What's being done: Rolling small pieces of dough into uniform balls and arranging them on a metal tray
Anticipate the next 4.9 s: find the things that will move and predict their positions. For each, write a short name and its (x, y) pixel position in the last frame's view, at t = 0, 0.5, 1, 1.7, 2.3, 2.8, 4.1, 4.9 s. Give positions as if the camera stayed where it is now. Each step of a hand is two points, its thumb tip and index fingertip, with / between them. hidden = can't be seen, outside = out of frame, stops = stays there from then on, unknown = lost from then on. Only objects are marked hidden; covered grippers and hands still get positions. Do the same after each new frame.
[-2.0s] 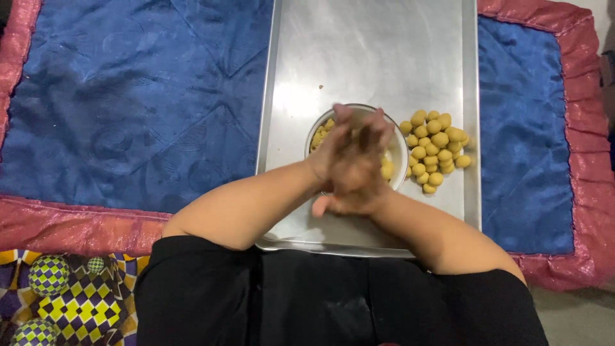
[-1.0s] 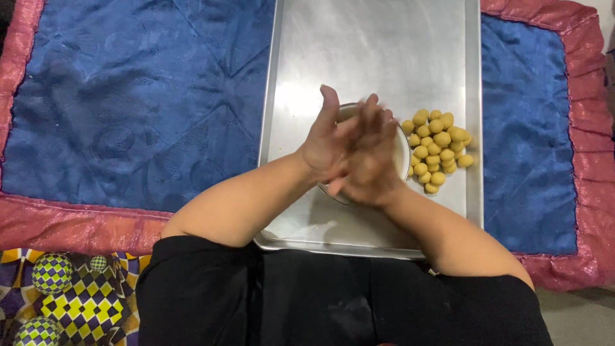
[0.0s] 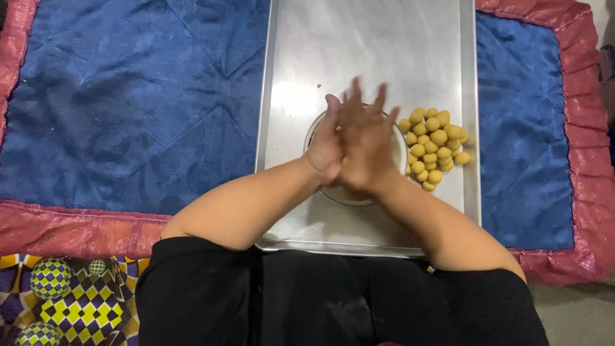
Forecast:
left hand: (321, 95)/(371, 111) (328, 110)/(352, 105) (323, 95)/(379, 108) (307, 83)/(354, 94) (333, 86)/(334, 77) (334, 112)/(336, 107) (336, 113)/(337, 107) (335, 110)/(334, 98)
right hand: (332, 168)/(350, 95) (305, 209)/(327, 125) (316, 199)/(333, 126) (347, 161)/(343, 139) (381, 156)/(374, 144) (342, 151)/(347, 144) (356, 157)/(353, 147) (354, 167)/(350, 157)

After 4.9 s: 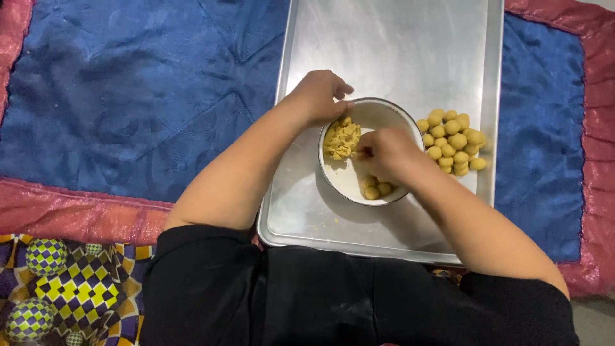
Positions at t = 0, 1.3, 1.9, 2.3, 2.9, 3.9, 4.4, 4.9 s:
small yellow dough ball: (359, 154) hidden hidden hidden hidden hidden (377, 140) hidden
left hand: (350, 102)/(350, 90) (352, 95)/(399, 91) (336, 87)/(414, 100) (352, 94)/(407, 96) (339, 99)/(386, 103) (340, 77)/(393, 91) (340, 81)/(411, 107) (340, 82)/(406, 105)
right hand: (365, 162)/(361, 151) (333, 149)/(387, 80) (352, 138)/(409, 76) (341, 123)/(405, 68) (316, 203)/(354, 120) (340, 166)/(373, 90) (357, 131)/(393, 72) (346, 142)/(381, 78)

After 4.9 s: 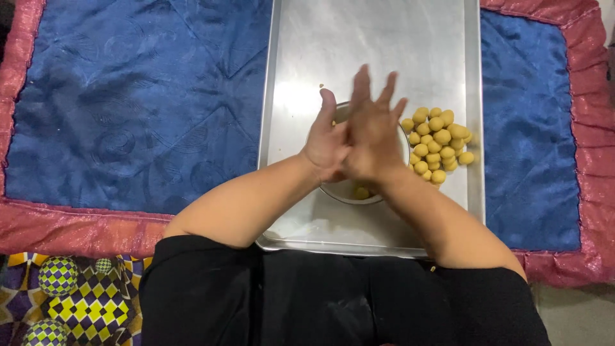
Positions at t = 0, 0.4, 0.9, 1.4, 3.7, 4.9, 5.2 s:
left hand: (320, 88)/(386, 106) (345, 113)/(389, 114) (330, 96)/(388, 109) (321, 92)/(380, 114) (319, 91)/(382, 101) (329, 96)/(378, 87) (321, 92)/(393, 104)
right hand: (331, 145)/(359, 82) (343, 134)/(380, 76) (313, 190)/(339, 111) (307, 199)/(335, 118) (318, 185)/(342, 112) (319, 182)/(332, 108) (333, 149)/(376, 78)

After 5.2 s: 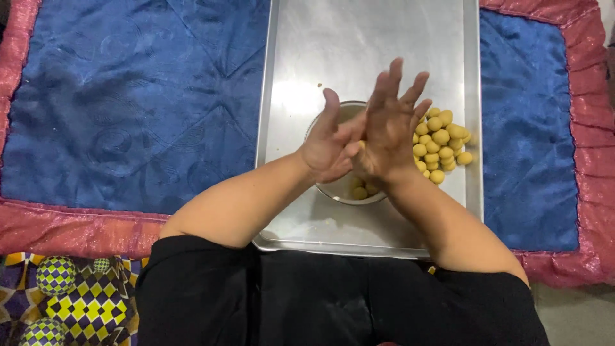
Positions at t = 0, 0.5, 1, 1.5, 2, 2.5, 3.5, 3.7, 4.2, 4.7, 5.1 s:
small yellow dough ball: (361, 145) (356, 160) (351, 176) (345, 192) stops
small yellow dough piece: hidden hidden hidden hidden (343, 140) (354, 133) (334, 124) (328, 116) hidden hidden hidden
left hand: (319, 90)/(392, 102) (326, 94)/(395, 110) (327, 94)/(391, 101) (350, 88)/(377, 104) (356, 85)/(354, 83) (359, 90)/(359, 85) (315, 67)/(358, 76) (298, 62)/(345, 62) (323, 95)/(389, 98) (347, 96)/(393, 124) (338, 108)/(394, 119)
right hand: (332, 148)/(375, 77) (346, 137)/(378, 74) (339, 151)/(367, 78) (388, 102)/(379, 100) (346, 151)/(345, 140) (357, 137)/(356, 127) (367, 125)/(368, 113) (366, 128)/(368, 109) (337, 140)/(389, 73) (336, 139)/(380, 86) (341, 151)/(384, 83)

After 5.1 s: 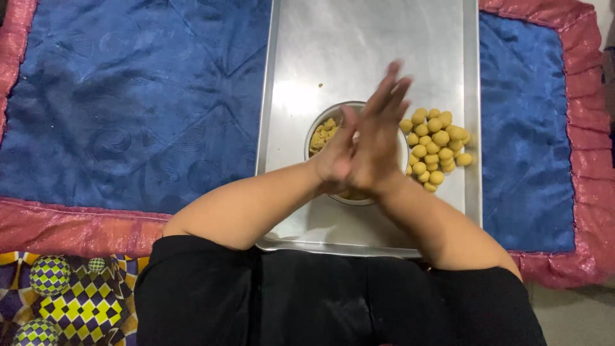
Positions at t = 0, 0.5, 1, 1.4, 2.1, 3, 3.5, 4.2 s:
small yellow dough piece: hidden hidden (347, 138) (346, 130) hidden hidden (363, 155) hidden
left hand: (338, 110)/(394, 122) (336, 102)/(372, 96) (340, 86)/(378, 106) (344, 89)/(362, 95) (310, 88)/(362, 110) (306, 89)/(384, 124) (321, 100)/(394, 123) (309, 92)/(374, 108)
right hand: (341, 152)/(385, 86) (305, 198)/(345, 102) (348, 152)/(346, 136) (352, 130)/(352, 120) (314, 193)/(328, 122) (309, 190)/(334, 123) (336, 141)/(384, 86) (311, 207)/(330, 129)

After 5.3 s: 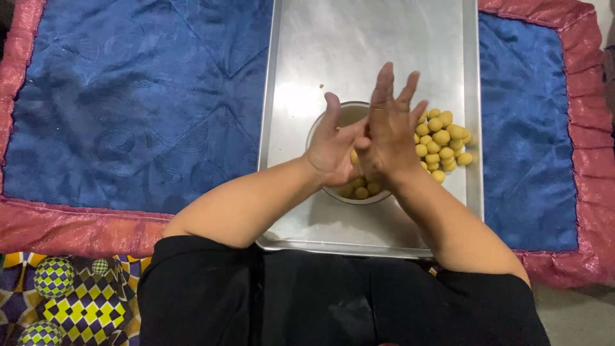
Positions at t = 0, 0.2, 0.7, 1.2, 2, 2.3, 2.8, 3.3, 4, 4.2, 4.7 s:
left hand: (311, 90)/(394, 107) (320, 96)/(356, 99) (324, 91)/(367, 107) (318, 88)/(386, 90) (329, 106)/(370, 95) (332, 94)/(398, 96) (332, 96)/(387, 107) (321, 88)/(371, 109) (331, 100)/(395, 108) (327, 97)/(385, 108) (355, 129)/(370, 111)
right hand: (348, 153)/(379, 75) (314, 191)/(338, 111) (310, 198)/(320, 132) (312, 191)/(335, 120) (319, 182)/(348, 108) (337, 154)/(381, 75) (338, 150)/(359, 84) (316, 181)/(330, 108) (338, 141)/(382, 75) (306, 198)/(331, 119) (307, 204)/(324, 125)

